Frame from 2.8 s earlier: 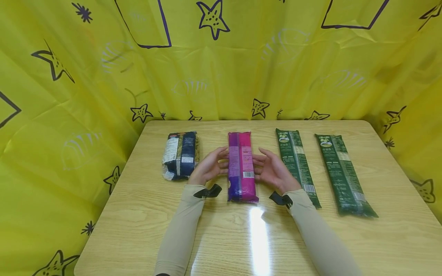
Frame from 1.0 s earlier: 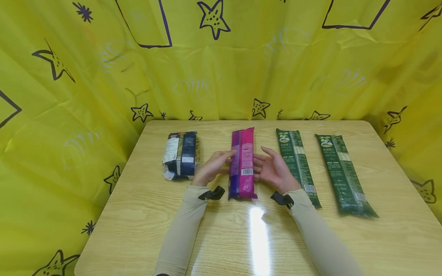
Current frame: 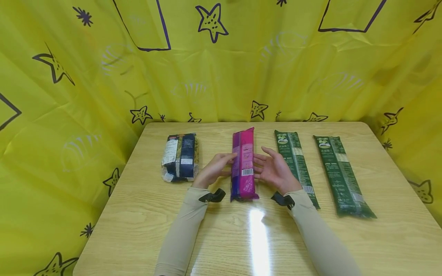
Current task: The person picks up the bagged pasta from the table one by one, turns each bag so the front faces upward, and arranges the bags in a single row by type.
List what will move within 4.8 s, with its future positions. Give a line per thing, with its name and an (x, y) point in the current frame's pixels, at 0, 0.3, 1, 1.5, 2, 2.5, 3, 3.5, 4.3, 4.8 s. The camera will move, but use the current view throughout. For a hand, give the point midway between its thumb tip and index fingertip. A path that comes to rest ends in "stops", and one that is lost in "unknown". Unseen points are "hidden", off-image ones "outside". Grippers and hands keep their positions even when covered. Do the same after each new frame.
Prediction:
pink and purple spaghetti bag: (243, 163) (244, 163) (245, 162) (244, 162) (242, 161) (240, 161) (238, 161) (233, 160) stops
right hand: (262, 152) (263, 151) (262, 150) (260, 149) (258, 148) (256, 148) (254, 149) (249, 153) (249, 155) (251, 156)

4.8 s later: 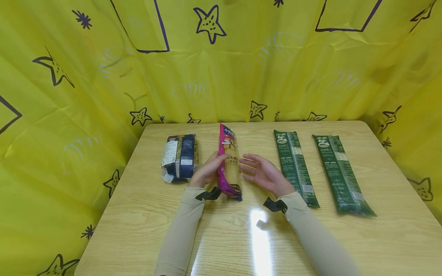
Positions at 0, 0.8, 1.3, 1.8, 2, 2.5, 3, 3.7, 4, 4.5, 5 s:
pink and purple spaghetti bag: (229, 161) (230, 160) (237, 161) (239, 161) (244, 159) (245, 158) (239, 156) (234, 154) stops
left hand: (232, 153) (233, 150) (237, 149) (239, 154) (240, 156) (239, 157) (234, 155) (231, 154) (230, 154) (229, 153) (223, 147)
right hand: (251, 156) (252, 155) (247, 159) (250, 156) (253, 153) (254, 152) (252, 151) (252, 148) (252, 148) (252, 148) (260, 143)

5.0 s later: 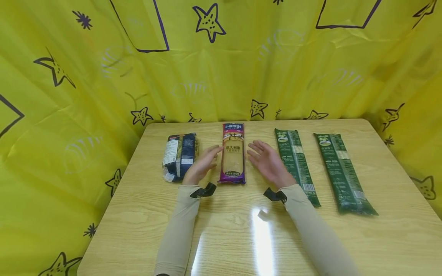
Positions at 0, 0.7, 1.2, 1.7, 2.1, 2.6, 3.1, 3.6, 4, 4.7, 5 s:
left hand: (224, 146) (239, 134) (266, 146) (276, 158) (281, 165) (283, 166) (283, 164) (280, 162) (280, 162) (283, 165) (285, 166)
right hand: (260, 142) (301, 123) (308, 125) (313, 135) (308, 144) (306, 144) (305, 145) (302, 147) (300, 143) (308, 143) unknown

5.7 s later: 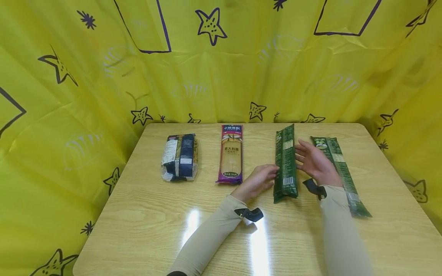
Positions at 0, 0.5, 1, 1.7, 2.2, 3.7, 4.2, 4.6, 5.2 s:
green Olivoila spaghetti bag: (286, 163) (284, 163) (282, 162) (278, 161) (273, 161) (271, 161) (271, 160) stops
left hand: (283, 168) (283, 169) (282, 169) (281, 168) (282, 169) (278, 163) (272, 157) stops
right hand: (301, 142) (297, 141) (291, 142) (286, 143) (282, 144) (289, 144) (285, 148) stops

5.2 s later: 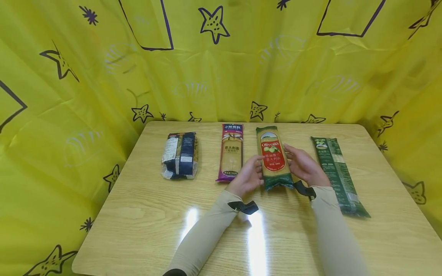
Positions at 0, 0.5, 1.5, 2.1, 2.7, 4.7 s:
left hand: (270, 159) (268, 158) (269, 157) (270, 158) (269, 157) (317, 180)
right hand: (284, 145) (284, 145) (282, 145) (283, 146) (285, 146) (363, 172)

